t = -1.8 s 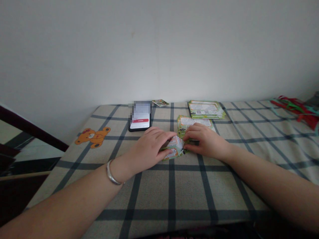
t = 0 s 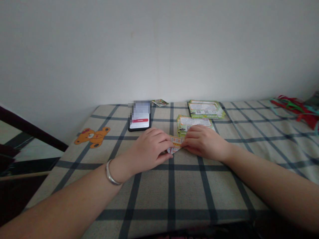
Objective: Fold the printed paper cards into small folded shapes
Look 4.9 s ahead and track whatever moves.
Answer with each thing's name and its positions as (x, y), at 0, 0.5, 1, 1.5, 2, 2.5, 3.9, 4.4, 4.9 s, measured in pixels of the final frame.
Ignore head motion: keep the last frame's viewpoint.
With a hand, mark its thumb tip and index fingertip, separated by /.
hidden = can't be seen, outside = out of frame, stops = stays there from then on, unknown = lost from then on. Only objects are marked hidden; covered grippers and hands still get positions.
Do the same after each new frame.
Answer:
folded printed paper: (175, 143) (175, 142) (177, 150) (177, 151) (175, 152) (174, 154) (174, 144) stops
left hand: (172, 156)/(174, 147) (168, 151)/(173, 148) (166, 148)/(176, 151) (167, 150)/(174, 151) (166, 150)/(174, 151) (166, 150)/(172, 151) (169, 152)/(166, 152) (169, 148)/(166, 149) (169, 147)/(167, 148)
right hand: (184, 147)/(182, 147) (185, 148)/(181, 146) (186, 146)/(178, 139) (184, 148)/(178, 142) (185, 148)/(180, 145) (184, 151)/(181, 149) (180, 151)/(182, 152) (178, 147)/(179, 148) (178, 147)/(177, 147)

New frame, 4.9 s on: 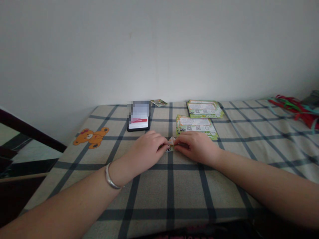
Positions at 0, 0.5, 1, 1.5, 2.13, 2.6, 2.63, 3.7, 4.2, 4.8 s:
left hand: (168, 147)/(166, 148) (168, 148)/(168, 147) (167, 147)/(168, 145) (168, 151)/(172, 152) (169, 151)/(170, 152) (166, 152)/(169, 152) (166, 152)/(168, 152) (157, 152)/(159, 157) (163, 154)/(159, 156) (166, 150)/(168, 147)
right hand: (176, 147)/(176, 146) (176, 147)/(177, 147) (176, 147)/(177, 147) (177, 145)/(174, 142) (181, 152)/(177, 152) (184, 152)/(179, 153) (184, 152)/(180, 153) (194, 149)/(192, 154) (198, 150)/(192, 155) (188, 148)/(189, 146)

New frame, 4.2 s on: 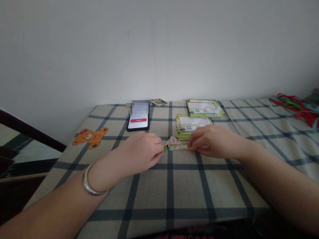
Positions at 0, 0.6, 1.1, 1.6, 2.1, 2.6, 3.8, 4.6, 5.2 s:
left hand: (162, 154)/(158, 155) (165, 149)/(168, 147) (168, 148)/(174, 136) (168, 150)/(175, 138) (168, 147)/(177, 132) (168, 146)/(173, 140) (169, 146)/(175, 143) stops
right hand: (198, 149)/(192, 154) (188, 147)/(188, 145) (186, 148)/(185, 146) (184, 146)/(183, 144) (183, 145)/(183, 144) (181, 142)/(183, 140) (181, 139)/(181, 141) stops

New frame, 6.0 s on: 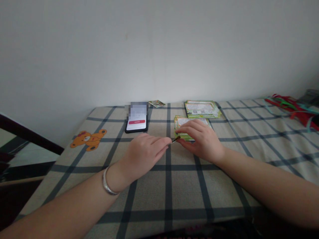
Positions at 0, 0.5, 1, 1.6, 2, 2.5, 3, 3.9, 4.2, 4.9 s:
folded printed paper: (174, 140) (171, 142) (168, 139) (170, 139) (170, 137) (171, 135) (167, 139) (170, 133) (171, 133) (172, 142)
left hand: (165, 146)/(169, 143) (165, 145)/(166, 142) (162, 144)/(164, 142) (162, 144)/(163, 145) (158, 142)/(165, 140) (160, 144)/(166, 130) (164, 147)/(172, 134) (165, 147)/(173, 138) (165, 147)/(173, 137) (166, 144)/(168, 141)
right hand: (178, 140)/(177, 133) (180, 142)/(179, 144) (184, 139)/(182, 140) (182, 139)/(180, 141) (184, 137)/(179, 138) (183, 134)/(180, 133) (178, 140)/(173, 139) (177, 144)/(176, 141) (179, 141)/(178, 142) (181, 142)/(180, 144)

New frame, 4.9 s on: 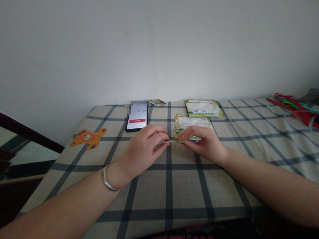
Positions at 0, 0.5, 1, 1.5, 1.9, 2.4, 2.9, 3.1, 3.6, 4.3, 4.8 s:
right hand: (182, 141)/(181, 143) (181, 139)/(179, 139) (179, 141)/(179, 140) (181, 141)/(178, 139) (180, 141)/(176, 140) (180, 142)/(176, 142) (178, 142)/(178, 142) (179, 140)/(179, 139) (176, 141)/(179, 134) (181, 138)/(180, 140) (182, 139)/(180, 140)

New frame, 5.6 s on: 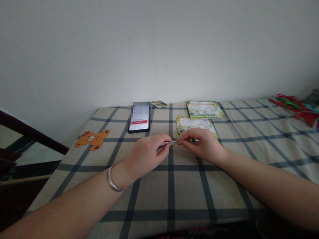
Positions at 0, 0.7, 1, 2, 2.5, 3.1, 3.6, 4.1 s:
left hand: (169, 145)/(171, 145) (169, 146)/(171, 148) (171, 148)/(171, 149) (170, 147)/(172, 149) (170, 146)/(171, 149) (168, 142)/(170, 143) (166, 142)/(169, 139) (166, 142)/(171, 132)
right hand: (180, 142)/(179, 143) (180, 141)/(177, 148) (179, 147)/(178, 148) (178, 149)/(179, 150) (179, 149)/(177, 147) (177, 143)/(174, 144) (183, 131)/(184, 133) (181, 136)/(182, 136)

